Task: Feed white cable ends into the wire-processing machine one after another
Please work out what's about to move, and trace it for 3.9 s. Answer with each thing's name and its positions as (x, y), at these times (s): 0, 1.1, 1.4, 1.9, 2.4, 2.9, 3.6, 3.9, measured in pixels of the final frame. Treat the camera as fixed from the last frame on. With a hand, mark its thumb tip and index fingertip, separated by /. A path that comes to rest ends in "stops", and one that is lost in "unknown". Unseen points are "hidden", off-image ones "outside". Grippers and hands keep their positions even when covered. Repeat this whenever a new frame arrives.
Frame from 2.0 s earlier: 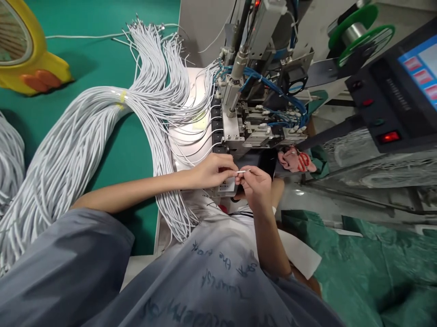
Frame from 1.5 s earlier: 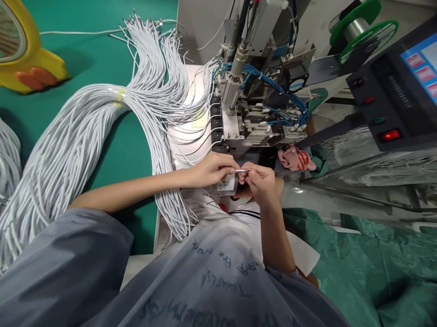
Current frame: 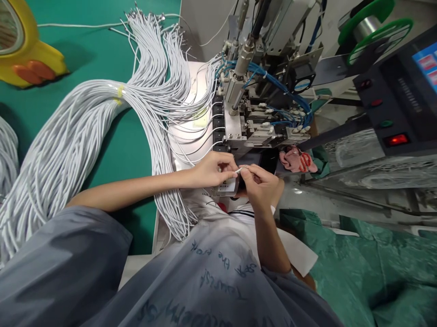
white cable: (238, 170) (237, 168) (236, 167) (236, 162) (232, 155) stops
left hand: (238, 174)/(234, 176) (237, 171)/(236, 175) (235, 169)/(233, 173) (233, 166)/(232, 170) (228, 157)/(224, 162) (223, 160)/(229, 157) (223, 157)/(229, 155) (218, 157)/(223, 157)
right hand: (243, 167)/(237, 169) (241, 165)/(237, 164) (240, 165)/(240, 159) (243, 162)/(242, 164) (237, 156)/(236, 158) (235, 158)/(235, 159) (235, 153)/(235, 157) (234, 152)/(235, 161)

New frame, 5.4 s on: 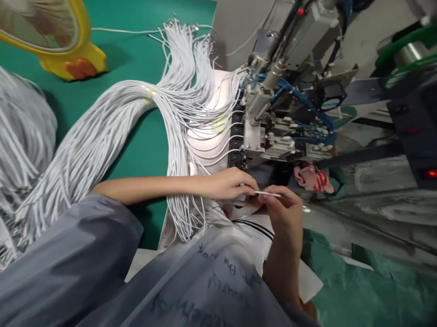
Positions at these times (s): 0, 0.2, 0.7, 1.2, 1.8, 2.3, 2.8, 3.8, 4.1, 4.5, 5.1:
white cable: (263, 193) (262, 190) (260, 189) (255, 189) (254, 187) (246, 168) (246, 167) (232, 151) stops
white cable: hidden hidden hidden hidden hidden hidden hidden (201, 209) (204, 213) (257, 201) (262, 194)
left hand: (256, 193)/(258, 197) (254, 189)/(256, 197) (259, 189)/(262, 194) (254, 190)/(250, 196) (252, 189)/(247, 192) (241, 169)/(235, 172) (235, 168)/(244, 166) (245, 181)/(247, 179) (257, 209)/(261, 210) (258, 204)/(260, 197) (261, 195)/(264, 195)
right hand: (267, 196)/(267, 195) (289, 194)/(268, 190) (264, 190)/(258, 190) (260, 187)/(256, 195) (260, 183)/(255, 192) (252, 165)/(250, 173) (250, 164)/(249, 172) (209, 209)/(203, 210) (205, 209)/(200, 203) (259, 204)/(258, 200) (277, 200)/(265, 191)

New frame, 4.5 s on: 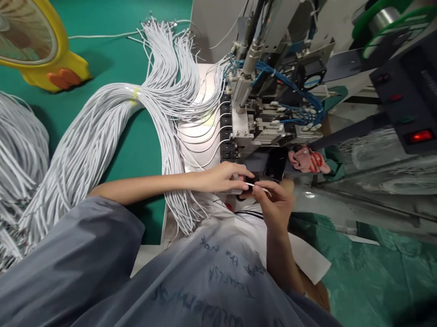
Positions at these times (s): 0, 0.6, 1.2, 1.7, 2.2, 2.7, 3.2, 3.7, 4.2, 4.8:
white cable: (251, 185) (255, 177) (250, 178) (250, 176) (249, 180) (246, 173) (245, 159) (242, 156) (241, 155) (232, 153)
left hand: (251, 188)/(254, 182) (253, 177)/(256, 178) (250, 178)/(252, 183) (248, 178)/(252, 183) (246, 182)/(246, 189) (235, 173)/(237, 178) (240, 163)/(236, 166) (230, 158)/(237, 156) (230, 158)/(237, 154) (217, 156)/(218, 158)
right hand: (253, 187)/(253, 185) (269, 181)/(257, 174) (254, 177)/(251, 175) (253, 177)/(249, 177) (251, 179)/(248, 182) (248, 174)/(246, 181) (251, 161)/(245, 163) (244, 155)/(243, 159) (245, 151)/(242, 159) (252, 154)/(247, 160)

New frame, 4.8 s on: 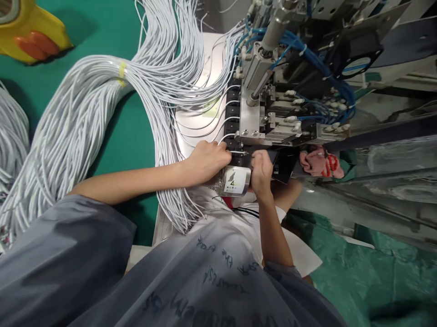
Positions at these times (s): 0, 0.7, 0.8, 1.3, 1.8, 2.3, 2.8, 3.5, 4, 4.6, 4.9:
white cable: (236, 153) (230, 137) stops
white cable: hidden hidden hidden (260, 190) (259, 185) (255, 182) (255, 184) (257, 185) (253, 176) (246, 154) (248, 154)
left hand: (218, 155)/(220, 157) (253, 204)/(261, 194) (254, 206)/(264, 191) (259, 192)/(252, 191) (256, 186)/(255, 185) (254, 182)/(253, 183) (243, 180)/(252, 186) (252, 188)/(254, 189) (248, 178)/(247, 179) (232, 158)/(240, 154) (231, 159)/(243, 154)
right hand: (260, 155)/(253, 161) (223, 199)/(218, 198) (240, 198)/(237, 198) (275, 189)/(262, 185) (268, 189)/(271, 171) (258, 183)/(253, 184) (258, 184)/(255, 185) (260, 183)/(253, 184) (258, 174)/(252, 177) (250, 152)/(250, 161) (251, 152)/(251, 162)

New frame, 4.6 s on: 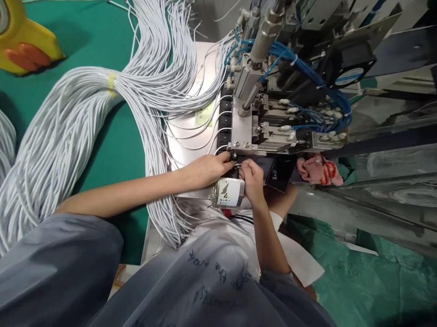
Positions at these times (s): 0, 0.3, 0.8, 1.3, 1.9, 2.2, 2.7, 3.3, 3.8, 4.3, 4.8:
white cable: (238, 164) (239, 165) (233, 165) (224, 146) stops
white cable: hidden hidden hidden hidden (236, 212) (252, 223) (245, 217) (244, 214) (243, 202) (237, 166) (240, 165)
left hand: (224, 169)/(232, 164) (223, 169)/(235, 164) (219, 166)/(217, 169) (209, 150)/(215, 150) (243, 229)/(247, 210) (243, 221)/(242, 225) (247, 221)/(243, 222) (243, 219)/(238, 220) (244, 208)/(237, 208) (230, 169)/(228, 169) (225, 168)/(236, 164)
right hand: (242, 162)/(242, 172) (243, 163)/(244, 173) (243, 159)/(242, 171) (186, 212)/(185, 208) (235, 221)/(232, 219) (265, 227)/(258, 217) (249, 215)/(245, 208) (248, 208)/(241, 209) (250, 194)/(245, 204) (245, 163)/(243, 172) (243, 162)/(242, 170)

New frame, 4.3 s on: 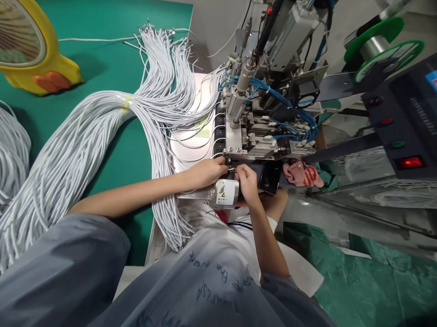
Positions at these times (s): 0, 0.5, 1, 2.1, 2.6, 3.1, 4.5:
white cable: (231, 169) (234, 169) (226, 167) (217, 154) stops
white cable: hidden hidden hidden (234, 198) (240, 192) (240, 190) (237, 189)
left hand: (226, 171)/(224, 173) (221, 171)/(230, 168) (210, 167)/(211, 170) (239, 209)/(240, 200) (237, 192)/(236, 194) (236, 190)/(237, 195) (233, 190)/(238, 193)
right hand: (238, 167)/(237, 174) (236, 166)/(236, 173) (247, 168)/(244, 177) (234, 201)/(233, 201) (266, 186)/(246, 191) (248, 194)/(242, 189) (241, 188)/(238, 194)

